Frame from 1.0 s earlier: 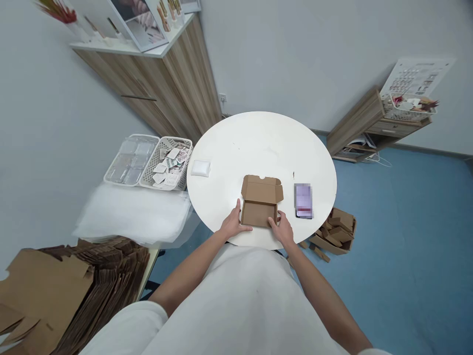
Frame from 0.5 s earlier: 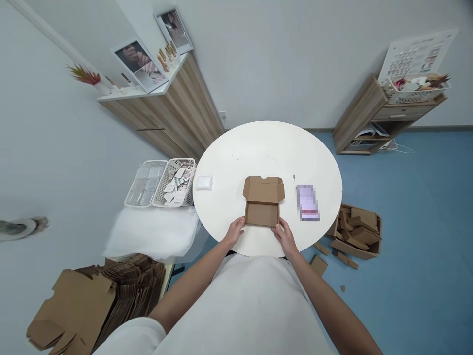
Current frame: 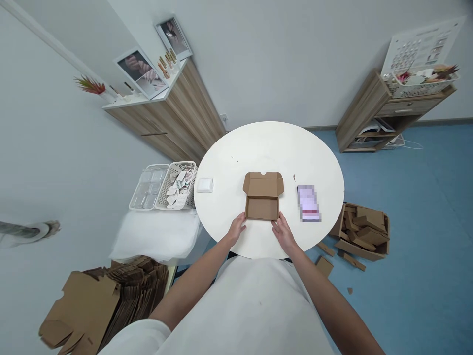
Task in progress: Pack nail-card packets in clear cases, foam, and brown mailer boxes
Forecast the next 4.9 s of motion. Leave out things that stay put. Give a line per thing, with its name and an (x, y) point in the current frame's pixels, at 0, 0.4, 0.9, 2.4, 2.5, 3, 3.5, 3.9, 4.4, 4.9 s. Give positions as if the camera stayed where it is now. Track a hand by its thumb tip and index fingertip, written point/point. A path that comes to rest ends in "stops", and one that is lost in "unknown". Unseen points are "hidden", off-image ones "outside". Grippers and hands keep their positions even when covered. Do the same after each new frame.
white foam-wrapped packet: (205, 185) (205, 185) (205, 185) (203, 185) (204, 186) (213, 198) (243, 206) (258, 204) stops
left hand: (242, 214)/(246, 211) (242, 212)/(245, 209) (239, 212)/(243, 212) (203, 191)/(203, 186) (203, 191)/(204, 186) (207, 203)/(208, 200) (235, 212)/(236, 208) (253, 212)/(252, 206) (258, 218)/(256, 208) (260, 219)/(257, 212)
right hand: (279, 219)/(280, 212) (278, 218)/(280, 210) (276, 221)/(282, 212) (197, 190)/(205, 184) (198, 190)/(205, 186) (214, 202)/(217, 201) (248, 212)/(250, 208) (267, 212)/(264, 207) (265, 214)/(265, 207) (263, 216)/(263, 214)

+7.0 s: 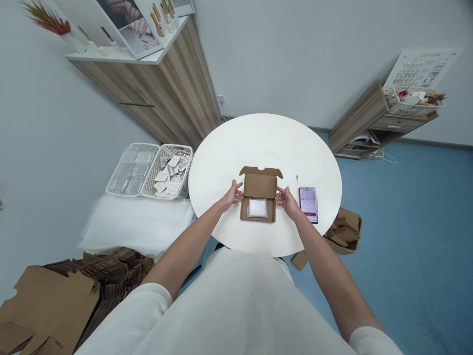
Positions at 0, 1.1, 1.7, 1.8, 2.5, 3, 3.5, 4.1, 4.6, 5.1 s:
brown cardboard mailer box: (259, 197) (256, 212) (248, 215) (245, 216) (244, 217) (241, 217) stops
left hand: (233, 181)/(242, 184) (236, 203)/(241, 206) (233, 219)/(228, 216) (230, 219)/(226, 215) (227, 234)/(231, 217) (227, 230)/(226, 209) (225, 210)/(226, 198) (223, 204)/(227, 200) (222, 204)/(225, 206) (222, 207)/(226, 206)
right hand: (288, 187)/(275, 188) (283, 205)/(272, 203) (261, 227)/(262, 220) (257, 229)/(258, 221) (250, 240)/(257, 226) (248, 233)/(257, 218) (256, 216)/(257, 209) (257, 216)/(256, 212) (255, 219)/(254, 215) (256, 221)/(258, 215)

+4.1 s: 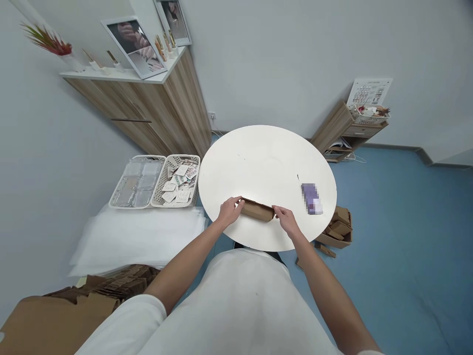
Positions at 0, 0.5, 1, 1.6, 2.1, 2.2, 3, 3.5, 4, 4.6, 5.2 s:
brown cardboard mailer box: (257, 210) (256, 213) (256, 214) (257, 220) (260, 223) (259, 224) (259, 223) (316, 233) (374, 244) (378, 227) hidden
left hand: (243, 202)/(243, 199) (242, 202)/(242, 204) (241, 205)/(242, 205) (242, 228)/(243, 217) (250, 227)/(245, 217) (251, 229)/(244, 218) (250, 217)/(245, 213) (307, 221)/(299, 217) (372, 235)/(355, 232) (363, 240)/(348, 231) (264, 215)/(259, 209)
right hand: (276, 208)/(271, 206) (274, 211)/(270, 209) (274, 213)/(273, 210) (273, 233)/(274, 224) (272, 230)/(278, 222) (272, 231)/(277, 223) (274, 230)/(274, 221) (335, 237)/(330, 230) (388, 255)/(386, 253) (384, 254)/(387, 252) (293, 213)/(290, 209)

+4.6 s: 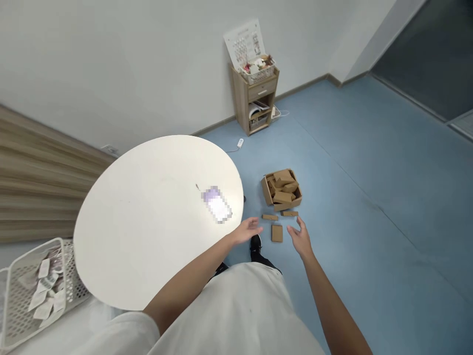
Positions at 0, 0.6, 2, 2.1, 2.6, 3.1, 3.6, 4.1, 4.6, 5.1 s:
nail card with pinkish nails: hidden hidden hidden hidden hidden (59, 275) (55, 284) (12, 318) outside (121, 303)
left hand: (263, 229)/(259, 219) (138, 282)/(143, 269) outside outside (20, 330)/(32, 318) (62, 276)/(59, 270) (61, 285)/(56, 281) (13, 327)/(13, 320) outside (106, 321)/(121, 310)
right hand: (289, 226)/(299, 216) (170, 258)/(177, 246) outside/(61, 337) outside/(54, 339) (46, 297)/(54, 287) (54, 267)/(59, 262) (53, 277)/(55, 277) (1, 318)/(7, 306) outside/(47, 334) (123, 303)/(134, 289)

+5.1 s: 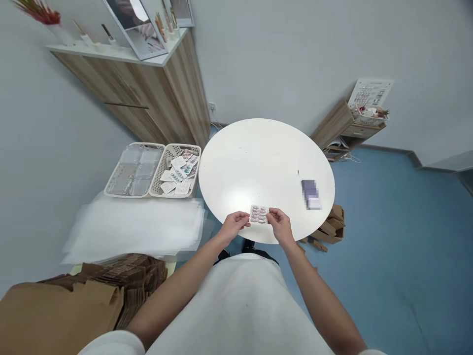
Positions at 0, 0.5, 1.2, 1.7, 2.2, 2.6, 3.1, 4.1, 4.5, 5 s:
nail card with pinkish nails: (259, 214) (264, 207) (243, 199) (224, 194) (217, 194) (218, 193) (216, 185) stops
left hand: (250, 218)/(250, 219) (255, 206)/(256, 207) (236, 192)/(238, 192) (218, 201)/(220, 192) (213, 203)/(216, 193) (210, 211)/(215, 201) (211, 201)/(213, 193) (209, 203)/(211, 191) (210, 208)/(213, 200) (219, 228)/(222, 221)
right hand: (268, 214)/(267, 211) (272, 211)/(272, 208) (250, 206)/(245, 196) (226, 203)/(227, 195) (220, 202)/(221, 194) (219, 208)/(221, 201) (216, 201)/(218, 193) (217, 202)/(218, 191) (226, 210)/(225, 199) (241, 229)/(234, 217)

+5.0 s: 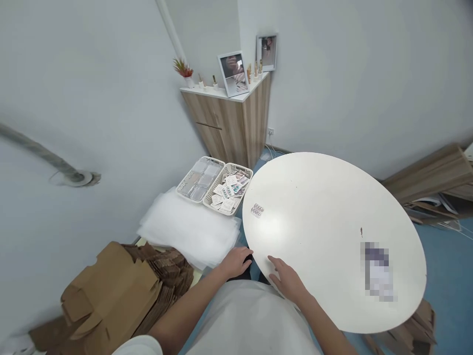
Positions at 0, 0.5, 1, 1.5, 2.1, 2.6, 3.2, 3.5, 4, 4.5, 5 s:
clear plastic case: hidden hidden hidden hidden (206, 168) (205, 169) (197, 171) (187, 178) (202, 241) (277, 277) (339, 261)
left hand: (250, 263)/(255, 255) (239, 285)/(243, 274) (195, 277)/(200, 264) (188, 243)/(192, 229) (189, 175)/(206, 181) (190, 174)/(206, 177) (185, 176)/(200, 179) (183, 188)/(191, 186) (208, 236)/(208, 231) (278, 261)/(278, 255) (326, 250)/(322, 245)
right hand: (274, 276)/(268, 258) (269, 286)/(262, 268) (220, 262)/(217, 258) (207, 229)/(210, 225) (218, 183)/(216, 177) (213, 178)/(213, 172) (209, 178)/(208, 174) (203, 189)/(201, 183) (219, 246)/(222, 237) (292, 278)/(297, 265) (338, 268)/(341, 254)

